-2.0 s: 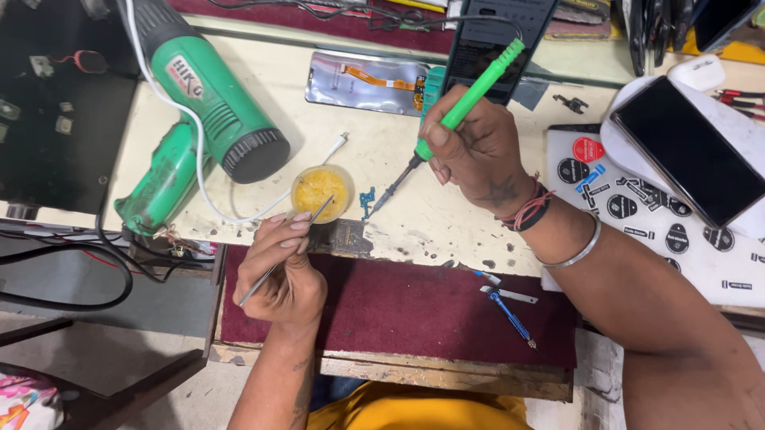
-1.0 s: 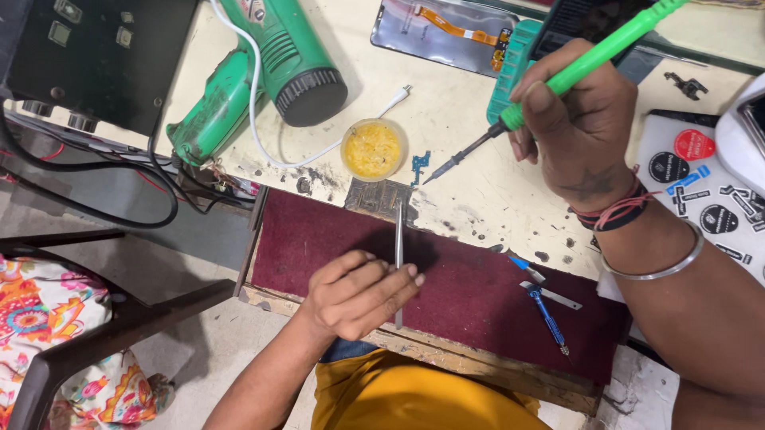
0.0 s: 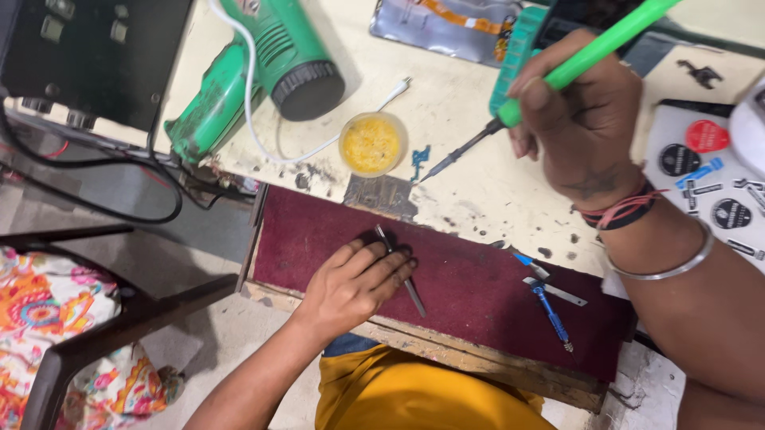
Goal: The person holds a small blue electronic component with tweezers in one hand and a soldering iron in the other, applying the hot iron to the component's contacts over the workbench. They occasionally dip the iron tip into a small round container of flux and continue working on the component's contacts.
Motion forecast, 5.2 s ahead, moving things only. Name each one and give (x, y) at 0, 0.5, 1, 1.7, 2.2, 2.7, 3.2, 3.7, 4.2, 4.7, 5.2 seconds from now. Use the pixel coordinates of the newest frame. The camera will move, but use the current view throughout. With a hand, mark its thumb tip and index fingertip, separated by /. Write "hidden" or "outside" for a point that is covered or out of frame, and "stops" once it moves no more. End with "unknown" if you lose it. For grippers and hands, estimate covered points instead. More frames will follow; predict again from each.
green soldering iron: (551, 82) (501, 90) (479, 77) (485, 75) (551, 43) (572, 44) (570, 50) (573, 53) (575, 52) (579, 53) (573, 64)
metal tweezers: (400, 270) (431, 274) (431, 274) (431, 274) (431, 274) (431, 274) (431, 274) (431, 274) (431, 274) (431, 274) (399, 272)
small black circuit board: (699, 74) (699, 74) hidden hidden (396, 226) (439, 203) (441, 179) (445, 176) (447, 175) (434, 164) (434, 164)
left hand: (389, 280)/(409, 260) (729, 267)/(721, 254) (648, 117)/(678, 96) (714, 221)/(755, 208) (407, 224)/(394, 219) (446, 208)/(440, 186) (447, 204)/(427, 159) (441, 206)/(431, 158) (446, 199)/(441, 155) (427, 227)/(412, 194) (397, 292)/(416, 271)
right hand: (534, 92)/(522, 96) (479, 100)/(476, 100) (458, 89)/(448, 93) (468, 83)/(459, 83) (556, 33)/(536, 54) (585, 34)/(559, 55) (581, 43)/(555, 59) (581, 48)/(554, 64) (588, 46)/(562, 60) (588, 49)/(567, 61) (597, 46)/(572, 71)

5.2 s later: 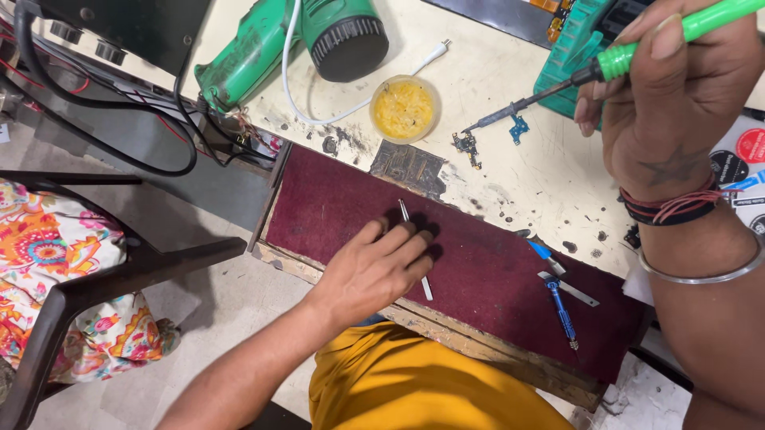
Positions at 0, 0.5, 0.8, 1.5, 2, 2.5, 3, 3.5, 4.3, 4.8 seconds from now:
green soldering iron: (633, 53) (639, 50) (643, 51) (662, 59) (660, 60) (657, 60) (636, 67) (629, 68) (634, 67) (627, 66)
metal tweezers: (416, 250) (434, 277) (374, 222) (419, 158) (416, 145) (417, 155) (417, 156) (420, 157) (419, 161) (414, 156)
left hand: (407, 271)/(429, 253) (426, 288)/(442, 280) (387, 224)/(383, 218) (435, 168)/(413, 163) (434, 153)/(410, 151) (437, 164)/(415, 159) (438, 169)/(413, 167) (440, 172)/(415, 171) (439, 174)/(414, 174) (433, 171)/(409, 169)
right hand: (666, 34)/(629, 60) (652, 46)/(622, 52) (649, 49)/(622, 54) (651, 46)/(635, 64) (647, 52)/(628, 70) (635, 54)/(622, 69) (601, 66)/(596, 81) (594, 63)/(588, 81) stops

